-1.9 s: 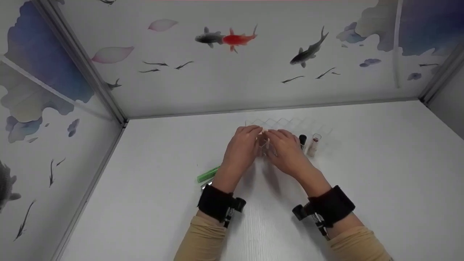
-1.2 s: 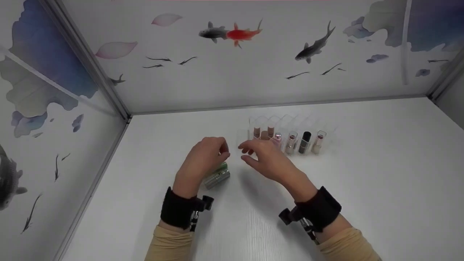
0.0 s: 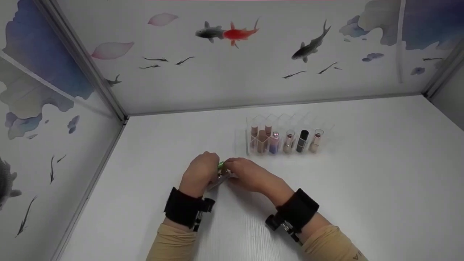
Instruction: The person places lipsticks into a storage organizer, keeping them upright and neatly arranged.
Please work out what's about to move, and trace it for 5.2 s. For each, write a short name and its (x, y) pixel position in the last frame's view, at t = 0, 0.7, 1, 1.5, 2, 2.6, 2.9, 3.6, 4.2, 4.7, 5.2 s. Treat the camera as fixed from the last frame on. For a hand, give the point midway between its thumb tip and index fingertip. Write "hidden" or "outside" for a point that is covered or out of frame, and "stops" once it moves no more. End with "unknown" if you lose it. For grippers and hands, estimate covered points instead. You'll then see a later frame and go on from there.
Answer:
silver-gray lipstick tube: (220, 179) (230, 170) (237, 157) (249, 136) (258, 131) (274, 124) (282, 119) (285, 124) (285, 125) (284, 131) (285, 134)
left hand: (216, 179) (228, 175) (239, 157) (250, 134) (258, 128) (273, 117) (281, 114) (285, 122) (284, 124) (284, 128) (285, 131)
right hand: (229, 176) (235, 173) (242, 161) (256, 139) (267, 130) (281, 118) (289, 115) (294, 119) (294, 121) (290, 126) (289, 129)

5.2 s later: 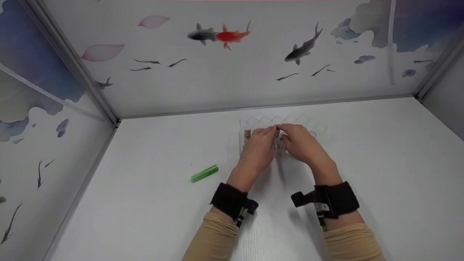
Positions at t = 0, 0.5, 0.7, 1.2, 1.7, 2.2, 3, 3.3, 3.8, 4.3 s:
left hand: (277, 134) (276, 137) (275, 137) (275, 138) (276, 138) (275, 136) (239, 137) (218, 148) (203, 166) unknown
right hand: (281, 132) (281, 135) (281, 135) (280, 136) (279, 136) (280, 134) (255, 136) (234, 153) (219, 172) (218, 175)

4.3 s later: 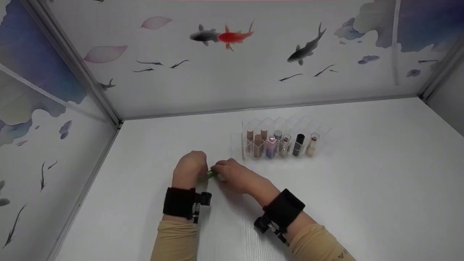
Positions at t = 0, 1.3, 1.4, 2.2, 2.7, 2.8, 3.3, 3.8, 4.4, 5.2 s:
green lip balm tube: (210, 174) (256, 137) (259, 136) (286, 125) (302, 121) (301, 121) (298, 125) (295, 130) (294, 134) hidden
right hand: (220, 177) (263, 145) (264, 144) (288, 121) (306, 114) (307, 114) (305, 120) (303, 124) (298, 130) (295, 135)

